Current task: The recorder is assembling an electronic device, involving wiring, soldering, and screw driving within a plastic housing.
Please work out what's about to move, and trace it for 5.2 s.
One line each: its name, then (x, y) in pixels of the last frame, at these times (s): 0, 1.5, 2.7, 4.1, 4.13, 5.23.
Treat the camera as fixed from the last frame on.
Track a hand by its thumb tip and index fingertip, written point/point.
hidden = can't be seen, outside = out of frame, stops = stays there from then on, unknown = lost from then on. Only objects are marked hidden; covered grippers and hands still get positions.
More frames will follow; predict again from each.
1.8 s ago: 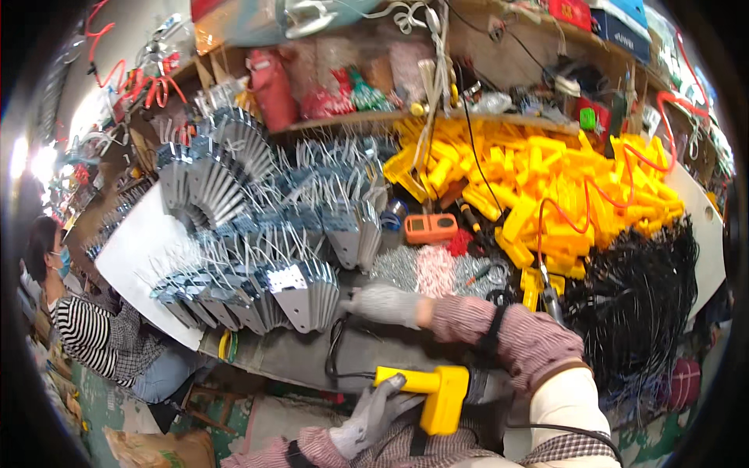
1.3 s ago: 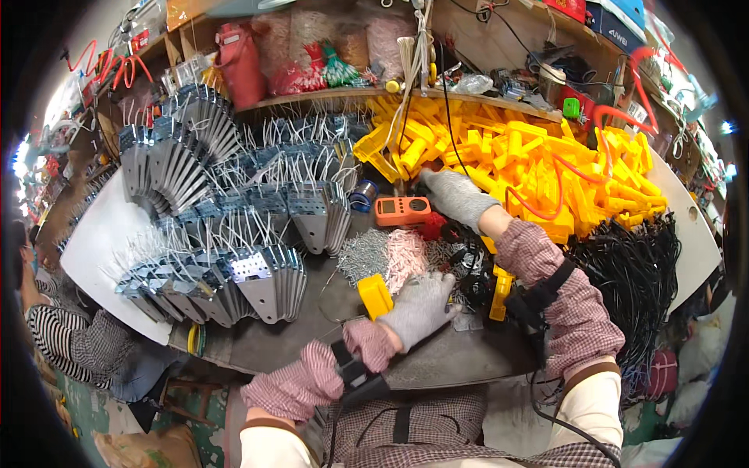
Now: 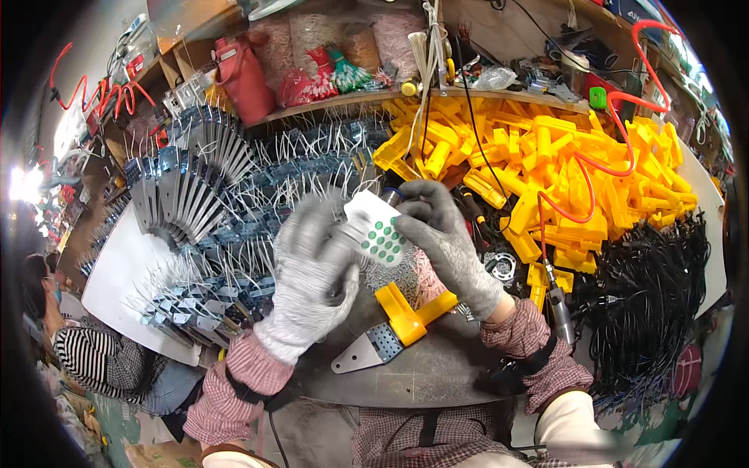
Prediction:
assembled yellow welding tool with black cord: (403, 316) (409, 320) (396, 329) outside stops
white sheet of green stickers: (377, 229) (388, 247) stops
left hand: (348, 266)/(356, 218) (392, 293)/(372, 258) (406, 379)/(369, 307) outside outside outside
right hand: (400, 226)/(401, 192) (416, 270)/(419, 263) (385, 206)/(395, 167) (450, 341)/(443, 338) (449, 342)/(442, 339) (460, 392)/(440, 356)

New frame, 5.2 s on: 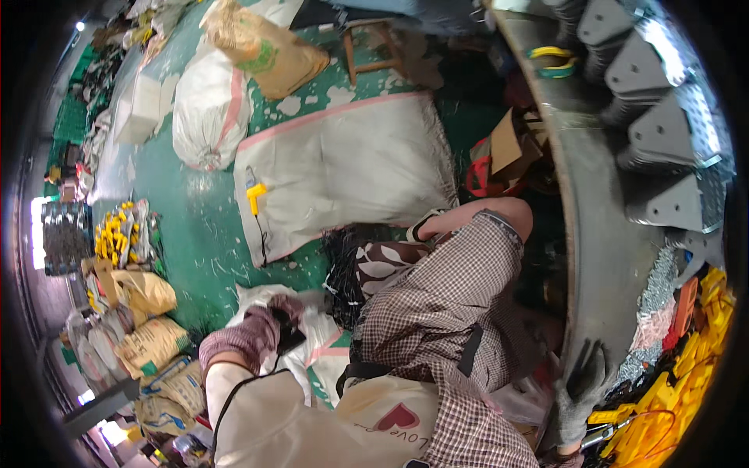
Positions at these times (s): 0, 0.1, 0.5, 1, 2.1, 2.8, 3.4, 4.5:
metal heating plate with perforated base: hidden hidden hidden hidden hidden hidden (597, 363) (606, 386)
left hand: (331, 297)/(332, 297) (327, 279)/(325, 280) (370, 247)/(357, 231) (382, 260)/(372, 250) (385, 263)/(379, 254) (665, 159)/(700, 164) (604, 337)/(621, 334) (614, 300)/(625, 299)
right hand: (562, 374)/(600, 347) (560, 364)/(605, 334) (588, 376)/(630, 347) (603, 356)/(649, 335) (580, 391)/(621, 359) (571, 328)/(589, 314) (562, 414)/(567, 400) (597, 345)/(615, 333)

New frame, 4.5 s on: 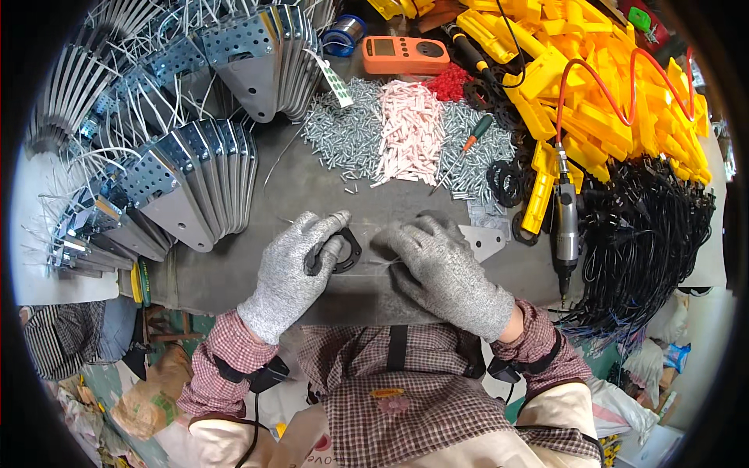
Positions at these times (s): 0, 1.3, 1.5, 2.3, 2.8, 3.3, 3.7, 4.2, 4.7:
metal heating plate with perforated base: (470, 242) (454, 254) (453, 255) (443, 258) (447, 257) (424, 259) (424, 261) (423, 255) (422, 266)
black gasket ring: (339, 249) (409, 259) (407, 262) hidden hidden hidden hidden hidden hidden
yellow plastic handle housing: hidden hidden (539, 42) (375, 281) (367, 288) (368, 296) (381, 287) (380, 262) (370, 293)
left hand: (339, 246)/(344, 221) (410, 304)/(408, 208) (403, 302)/(399, 203) (381, 315)/(398, 240) (373, 337)/(410, 259) (365, 345)/(407, 274) (387, 333)/(408, 226) (387, 309)/(407, 206) (375, 342)/(408, 271)
right hand: (398, 266)/(388, 237) (538, 88)/(527, 73) (551, 61)/(546, 38) (474, 213)/(484, 181) (492, 180)/(496, 174) (430, 260)/(436, 248) (427, 260)/(431, 248) (421, 251)/(426, 239) (417, 265)/(417, 251)

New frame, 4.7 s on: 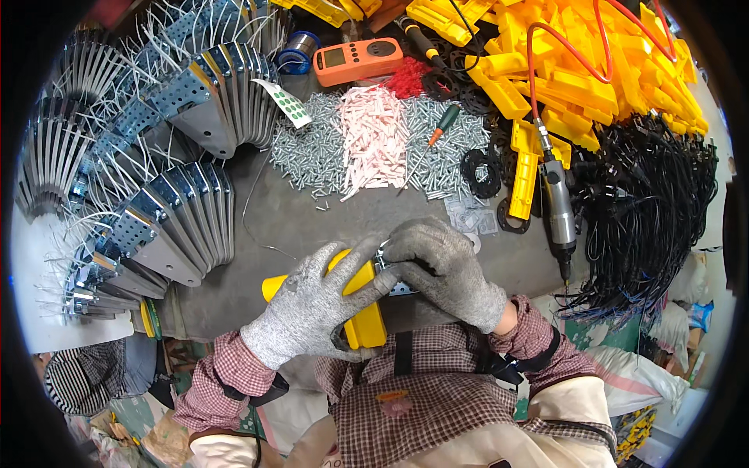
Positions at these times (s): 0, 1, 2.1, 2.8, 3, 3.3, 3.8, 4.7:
metal heating plate with perforated base: (404, 271) (421, 259) (421, 263) (414, 254) (415, 253) (416, 253) (428, 255) (426, 261)
yellow plastic handle housing: (357, 304) (356, 318) (363, 310) (367, 320) (368, 321) (368, 313) stops
pneumatic screwdriver with red hose: (558, 208) (558, 208) (558, 208) (558, 208) (558, 208) (558, 208) (599, 178) (483, 212)
left hand: (370, 351)/(390, 278) (373, 367)/(391, 288) (373, 355)/(393, 284) (377, 365)/(387, 270) (379, 365)/(386, 271) (385, 354)/(400, 287) (384, 353)/(403, 282) (386, 360)/(406, 288)
right hand: (398, 271)/(394, 258) (392, 281)/(385, 259) (458, 202)/(457, 194) (412, 301)/(399, 290) (406, 299)/(392, 290) (427, 311)/(427, 288) (584, 212)/(578, 171) (515, 179)/(508, 163)

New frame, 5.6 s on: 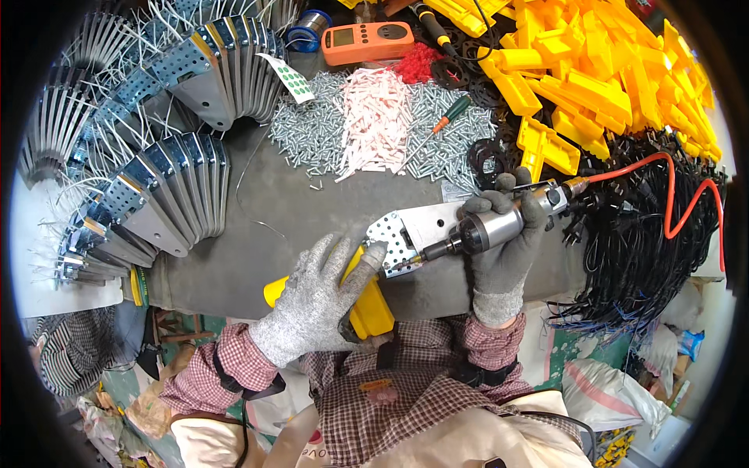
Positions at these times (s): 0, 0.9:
metal heating plate with perforated base: (415, 234) (431, 192)
yellow plastic handle housing: (363, 298) (370, 323)
pneumatic screwdriver with red hose: (497, 226) (572, 215)
left hand: (374, 341)/(379, 248) (431, 246)/(403, 220)
right hand: (532, 202)/(527, 173) (570, 196)/(602, 168)

